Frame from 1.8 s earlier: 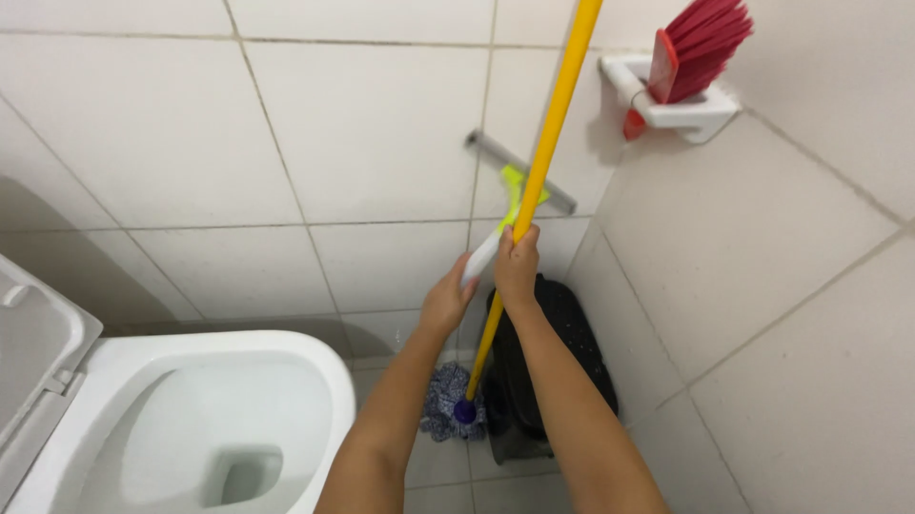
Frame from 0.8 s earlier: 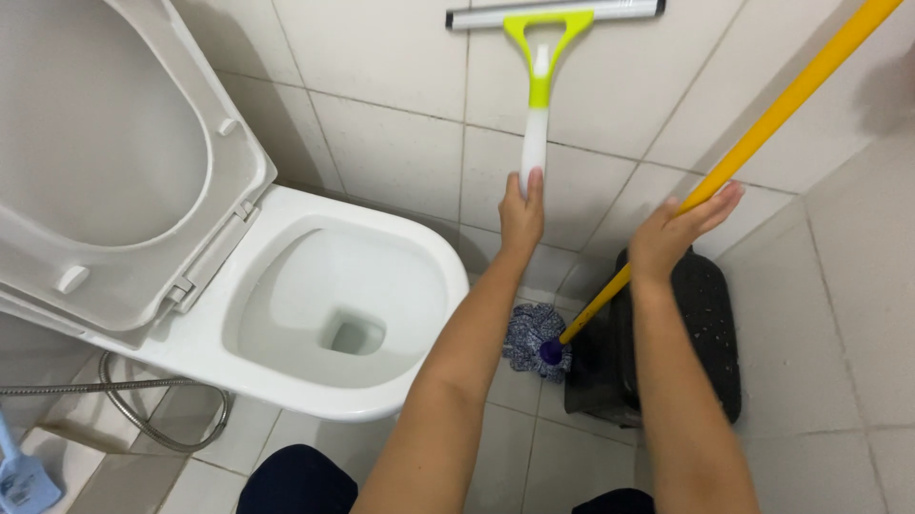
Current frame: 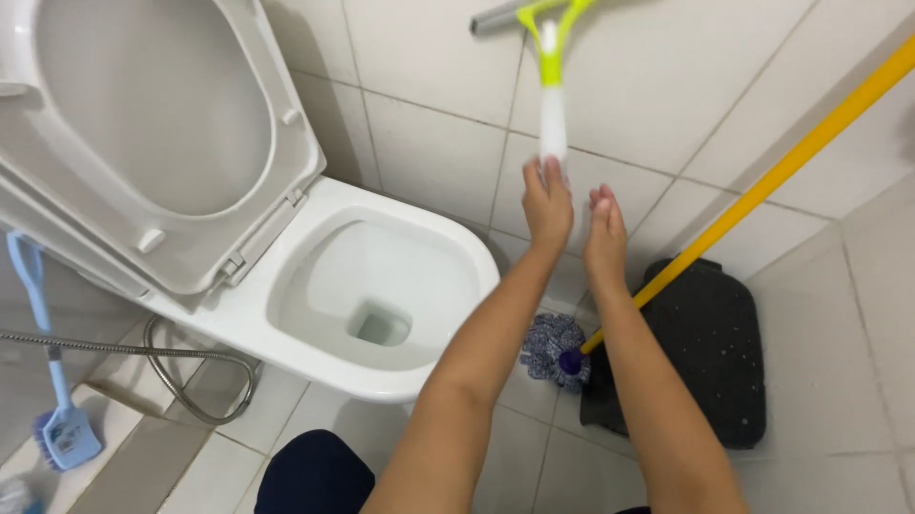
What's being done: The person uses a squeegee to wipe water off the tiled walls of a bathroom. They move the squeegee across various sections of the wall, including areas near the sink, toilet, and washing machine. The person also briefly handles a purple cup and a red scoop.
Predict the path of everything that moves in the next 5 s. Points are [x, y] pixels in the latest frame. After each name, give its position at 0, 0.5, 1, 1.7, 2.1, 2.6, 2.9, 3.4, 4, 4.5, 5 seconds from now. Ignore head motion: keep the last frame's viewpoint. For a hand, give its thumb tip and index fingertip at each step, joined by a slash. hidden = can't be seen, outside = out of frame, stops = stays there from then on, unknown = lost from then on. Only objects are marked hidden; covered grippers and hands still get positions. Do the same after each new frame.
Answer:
green and white squeegee: [550, 77] [509, 229] [298, 51] [356, 119] [491, 197] [486, 169] [539, 260] [635, 167] [544, 299] [553, 257] [567, 266]
left hand: [552, 159]/[548, 159] [526, 266]/[536, 269] [347, 94]/[366, 104] [393, 141]/[419, 151] [535, 209]/[553, 214] [537, 211]/[539, 221] [564, 308]/[554, 310] [599, 228]/[613, 220] [535, 342]/[528, 331] [543, 316]/[530, 294] [577, 329]/[568, 327]
right hand: [604, 200]/[606, 185] [561, 252]/[563, 248] [444, 158]/[449, 144] [477, 180]/[475, 202] [576, 204]/[558, 214] [600, 229]/[567, 235] [592, 306]/[564, 315] [614, 248]/[615, 237] [536, 339]/[528, 344] [527, 323]/[529, 316] [558, 330]/[561, 332]

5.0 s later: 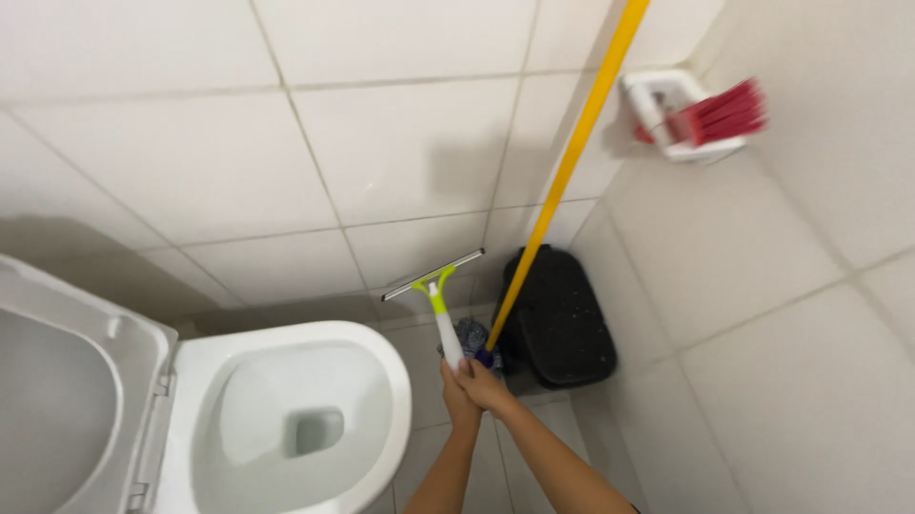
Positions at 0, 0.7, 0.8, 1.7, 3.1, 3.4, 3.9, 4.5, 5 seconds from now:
green and white squeegee: [439, 307] outside outside outside hidden hidden outside hidden hidden
left hand: [467, 357]/[461, 354] outside outside outside unknown
right hand: [455, 361]/[459, 355] [872, 495]/[824, 433] outside outside unknown

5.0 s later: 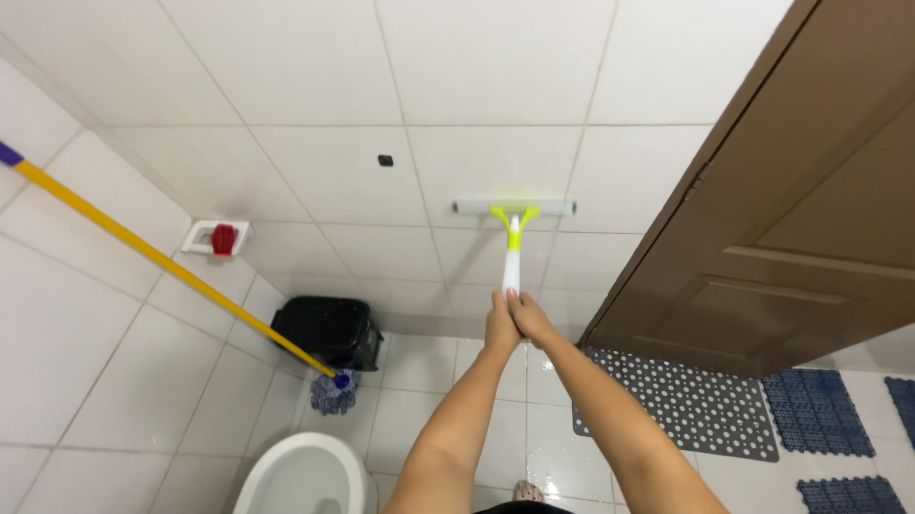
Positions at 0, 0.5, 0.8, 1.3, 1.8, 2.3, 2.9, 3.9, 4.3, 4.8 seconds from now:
green and white squeegee: [513, 243] [529, 192] [518, 181] [582, 188] [660, 28] [579, 207] [603, 138] [589, 232] [564, 131] [517, 237]
left hand: [503, 291]/[513, 302] [526, 266]/[501, 243] [520, 260]/[498, 238] [548, 262]/[544, 245] [647, 97]/[635, 71] [566, 266]/[558, 257] [585, 229]/[570, 203] [568, 287]/[555, 274] [547, 219]/[531, 200] [511, 290]/[499, 281]
right hand: [511, 286]/[511, 291] [501, 325]/[465, 332] [535, 303]/[471, 300] [583, 237]/[566, 240] [633, 50]/[640, 64] [550, 247]/[563, 251] [564, 198]/[581, 194] [559, 260]/[557, 270] [527, 191]/[539, 186] [493, 277]/[501, 286]

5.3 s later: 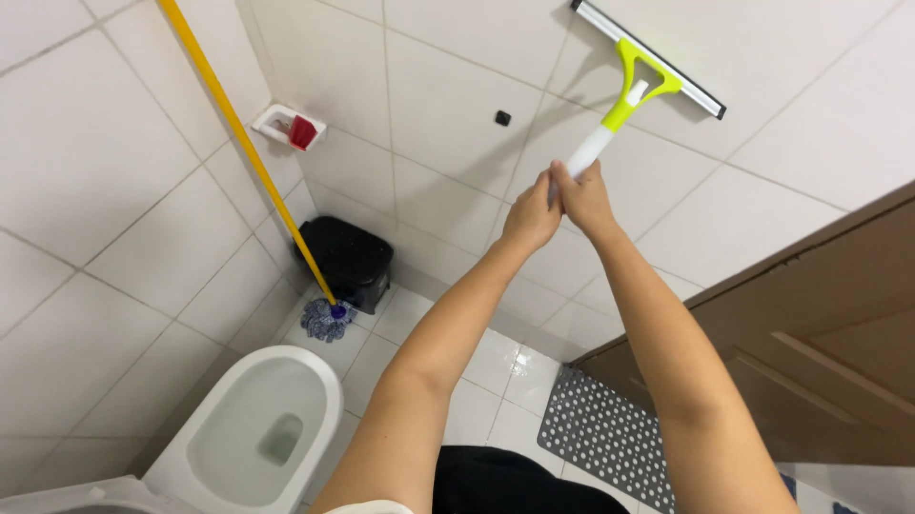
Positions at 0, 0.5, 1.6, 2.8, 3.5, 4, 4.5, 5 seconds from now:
green and white squeegee: [616, 119] [505, 232] [458, 97] [378, 46] [385, 193] [394, 68] [489, 152] outside
left hand: [562, 193]/[553, 173] [477, 273]/[470, 266] [446, 177]/[436, 154] [365, 107]/[365, 101] [376, 223]/[385, 238] [405, 136]/[406, 133] [468, 210]/[471, 219] [730, 85]/[710, 61]
right hand: [555, 164]/[570, 166] [471, 254]/[473, 265] [429, 160]/[447, 151] [360, 122]/[381, 99] [362, 235]/[386, 227] [381, 152]/[409, 131] [441, 223]/[475, 211] [674, 104]/[698, 69]

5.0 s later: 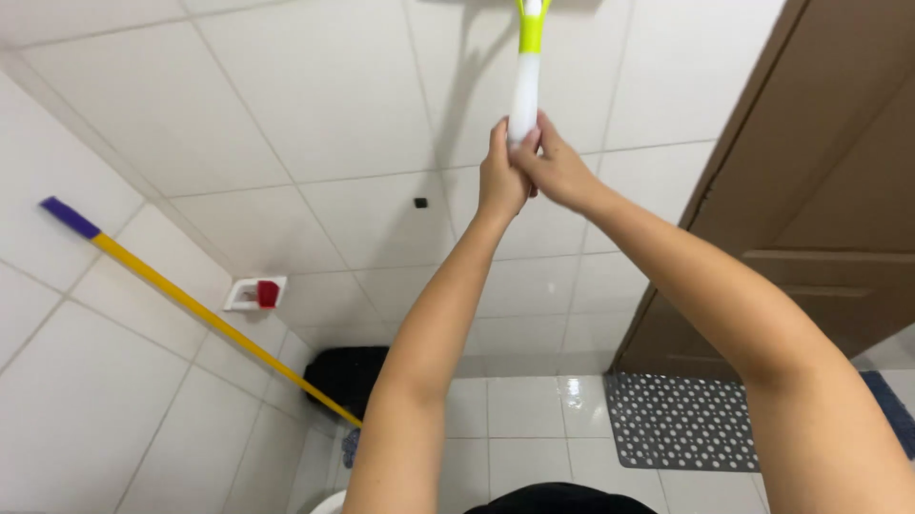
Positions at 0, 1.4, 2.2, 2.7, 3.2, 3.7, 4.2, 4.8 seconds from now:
green and white squeegee: [530, 39] [666, 89] [601, 249] [618, 225] [618, 286] [594, 328] [561, 337] [543, 280]
left hand: [534, 130]/[519, 119] [658, 160]/[636, 154] [591, 296]/[581, 288] [615, 266]/[604, 263] [607, 312]/[597, 307] [588, 349]/[581, 348] [558, 366]/[554, 360] [536, 309]/[533, 306]
right hand: [509, 157]/[515, 126] [643, 163]/[638, 152] [579, 294]/[589, 286] [605, 264]/[607, 258] [603, 308]/[603, 301] [584, 347]/[584, 339] [553, 363]/[555, 352] [532, 310]/[540, 299]

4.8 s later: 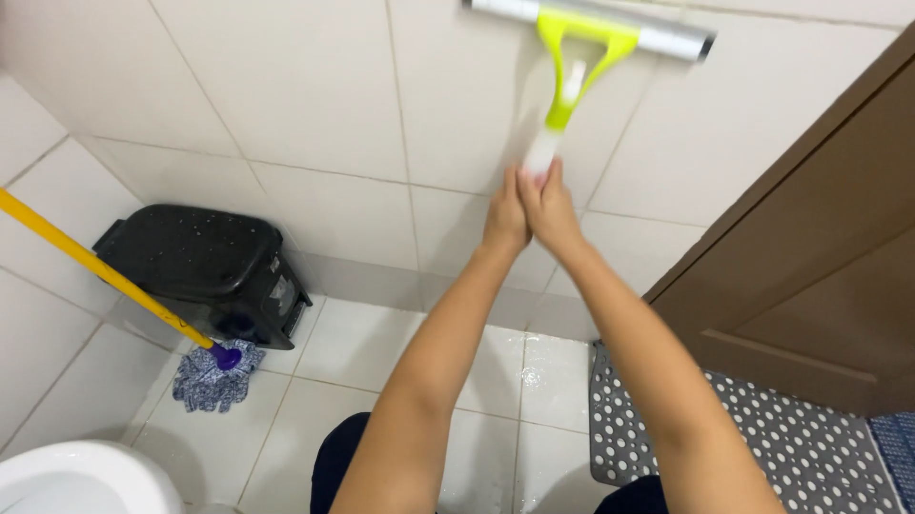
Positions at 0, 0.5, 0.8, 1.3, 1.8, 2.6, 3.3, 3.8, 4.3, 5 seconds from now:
green and white squeegee: [559, 116] [492, 290] [462, 112] [414, 218] [328, 131] [282, 210] [211, 173] [467, 317] [511, 241] [568, 294]
left hand: [531, 177]/[525, 178] [489, 332]/[483, 334] [458, 178]/[444, 170] [401, 254]/[409, 262] [326, 190]/[316, 189] [280, 258]/[274, 259] [244, 207]/[243, 200] [489, 353]/[474, 341] [516, 276]/[507, 261] [552, 323]/[543, 302]
right hand: [523, 172]/[542, 160] [474, 329]/[484, 329] [435, 182]/[454, 163] [392, 262]/[411, 253] [316, 196]/[338, 184] [280, 266]/[298, 253] [257, 224]/[268, 199] [463, 341]/[475, 334] [503, 266]/[511, 251] [548, 313]/[555, 306]

